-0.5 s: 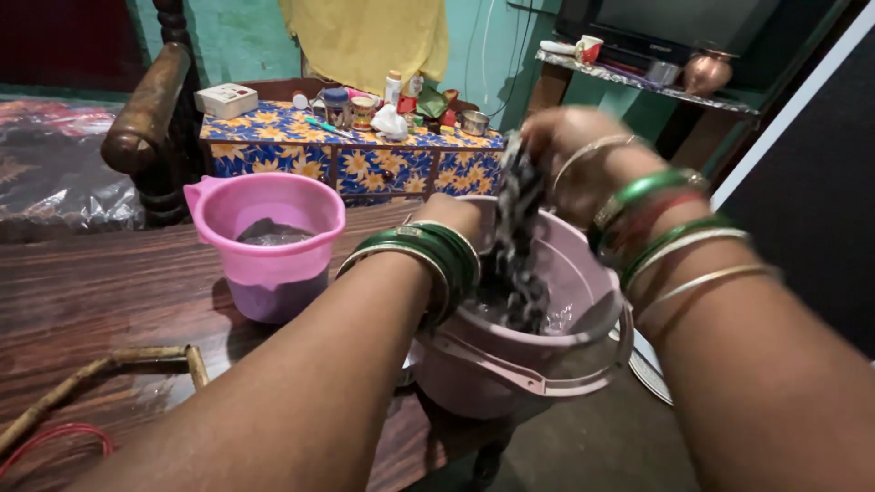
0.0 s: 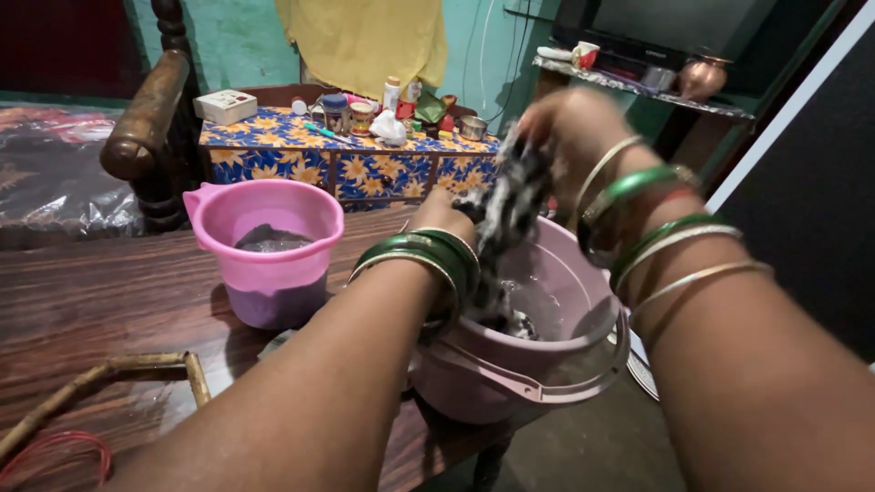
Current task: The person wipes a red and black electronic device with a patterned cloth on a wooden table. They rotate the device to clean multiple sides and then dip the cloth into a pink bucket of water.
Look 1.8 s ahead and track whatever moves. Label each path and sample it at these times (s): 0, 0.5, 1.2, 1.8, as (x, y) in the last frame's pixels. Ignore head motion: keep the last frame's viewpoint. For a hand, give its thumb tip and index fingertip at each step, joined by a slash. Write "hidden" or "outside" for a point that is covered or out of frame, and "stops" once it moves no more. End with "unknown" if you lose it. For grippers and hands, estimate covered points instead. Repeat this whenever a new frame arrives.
black and white patterned cloth: (509, 219) (508, 220) (506, 223) (487, 217)
left hand: (461, 226)/(455, 201) (456, 224)/(446, 217) (493, 151)/(446, 204) (487, 208)/(465, 186)
right hand: (524, 128)/(516, 133) (451, 269)/(450, 256) (523, 162)/(509, 163) (494, 172)/(454, 202)

